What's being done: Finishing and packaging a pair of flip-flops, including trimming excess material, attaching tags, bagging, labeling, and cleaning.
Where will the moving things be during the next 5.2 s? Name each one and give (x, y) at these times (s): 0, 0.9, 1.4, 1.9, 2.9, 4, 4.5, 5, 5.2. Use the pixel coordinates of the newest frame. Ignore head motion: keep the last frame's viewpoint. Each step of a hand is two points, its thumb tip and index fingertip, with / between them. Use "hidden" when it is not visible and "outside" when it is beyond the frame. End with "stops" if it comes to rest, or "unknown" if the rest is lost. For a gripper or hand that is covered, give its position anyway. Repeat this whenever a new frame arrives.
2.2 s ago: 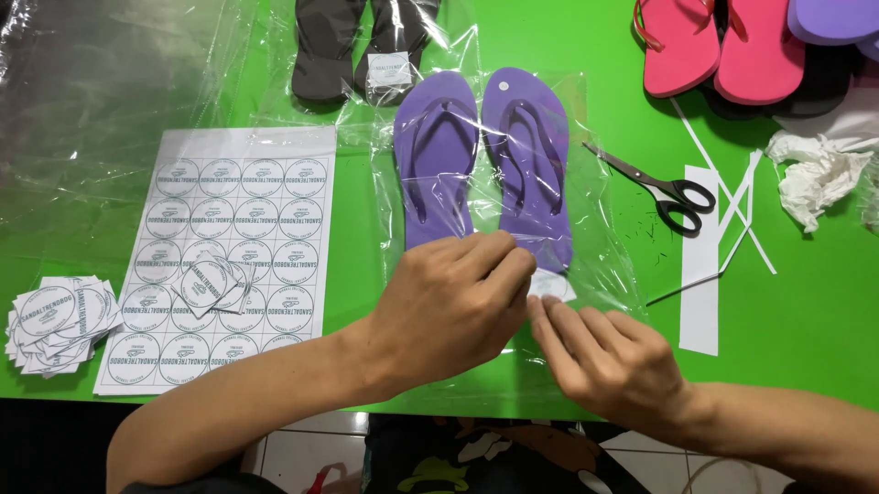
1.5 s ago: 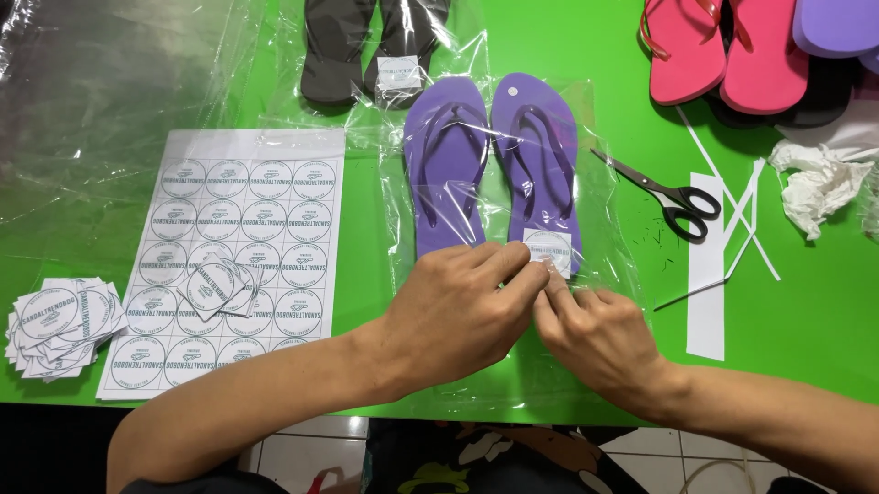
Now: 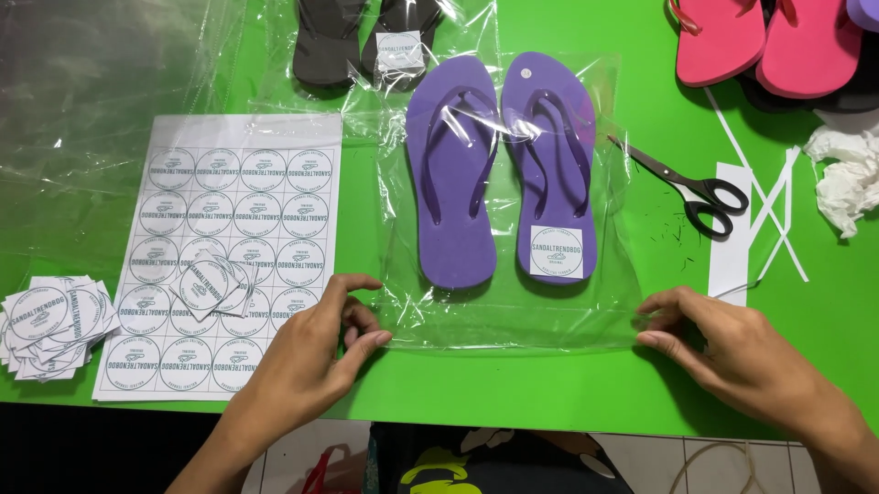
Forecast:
purple flip-flop pair in clear plastic bag: (503, 203) (503, 202) (506, 205) (507, 210) (510, 205) (540, 24) stops
square white brand label: (556, 252) (556, 252) (556, 252) (556, 252) (549, 261) (579, 74) stops
purple flip-flop with round size sticker: (865, 11) (865, 11) (865, 11) (865, 11) (865, 11) (865, 11) outside outside (710, 128)
plain purple flip-flop: hidden hidden hidden hidden hidden outside outside outside (796, 231)
left hand: (386, 340)/(379, 294) (388, 349)/(384, 309) (446, 376)/(475, 321) (460, 319)/(497, 257) (404, 167)/(414, 121) outside (495, 181)/(507, 140) (450, 215)/(454, 162) (471, 206)/(459, 115)
right hand: (646, 350)/(641, 317) (643, 354)/(641, 314) (580, 385)/(559, 326) (653, 228)/(660, 190) (620, 181)/(606, 147) outside outside outside (724, 63)/(746, 13)

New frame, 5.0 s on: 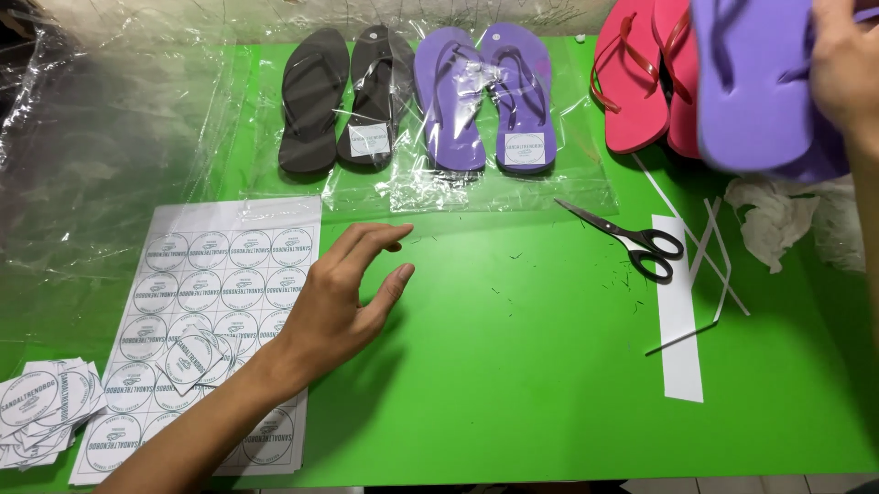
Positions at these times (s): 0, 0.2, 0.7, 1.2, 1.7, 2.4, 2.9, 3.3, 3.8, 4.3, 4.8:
purple flip-flop with round size sticker: (754, 75) (595, 204) (406, 327) (414, 298) (420, 289) (413, 301) (428, 336) (417, 348) (419, 356) (433, 350) (430, 329)
plain purple flip-flop: (821, 144) (693, 270) (493, 354) (482, 344) stops
crumpled white tissue: (776, 222) (776, 222) (776, 222) (776, 222) (776, 222) (767, 224) (676, 180) (427, 249) (438, 251) (462, 244) (479, 314)
left hand: (412, 272)/(412, 228) (414, 264)/(413, 190) (368, 256)/(387, 257) (381, 232)/(404, 217) (385, 219)/(411, 217) (381, 232)/(397, 238) (398, 273)/(397, 236) (437, 311)/(443, 293) (443, 324)/(444, 309) (440, 313)/(438, 294) (416, 299)/(411, 291)
right hand: outside/(815, 10) (613, 140)/(621, 104) (493, 344)/(462, 296) (598, 256)/(596, 246) (600, 255)/(600, 238) (762, 203)/(785, 197) (701, 189)/(696, 169) (431, 241)/(409, 241) (441, 246)/(434, 259) (470, 258)/(464, 255) (498, 308)/(488, 303)

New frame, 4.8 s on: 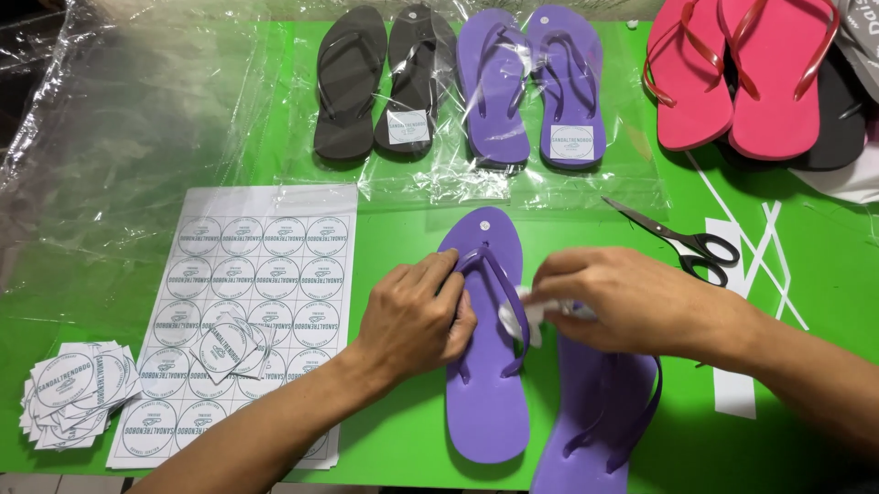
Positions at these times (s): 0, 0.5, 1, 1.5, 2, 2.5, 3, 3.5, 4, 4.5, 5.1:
purple flip-flop with round size sticker: (485, 333) (485, 330) (483, 334) (485, 330) (483, 331) (487, 330) (489, 330) (487, 330) (480, 334) (488, 334) (511, 322)
crumpled white tissue: (526, 316) (523, 265) (473, 323) (468, 374) (488, 420) (489, 359) (509, 463) (461, 392) (492, 340) (496, 331) (469, 349)
left hand: (463, 298)/(455, 289) (459, 304)/(480, 258) (473, 313)/(491, 245) (463, 294)/(491, 244) (463, 295)/(492, 242) (472, 292)/(498, 241) (474, 293)/(498, 243) (470, 295)/(496, 245) (443, 302)/(478, 234) (451, 305)/(488, 252) (453, 305)/(483, 256)
right hand: (549, 312)/(538, 306) (548, 293)/(525, 270) (519, 334)/(491, 319) (504, 378)/(479, 364) (524, 435)/(502, 424) (525, 356)/(497, 349) (541, 469)/(514, 481) (484, 420)/(463, 405) (516, 353)/(499, 334) (515, 334)/(502, 322) (499, 374)/(484, 369)

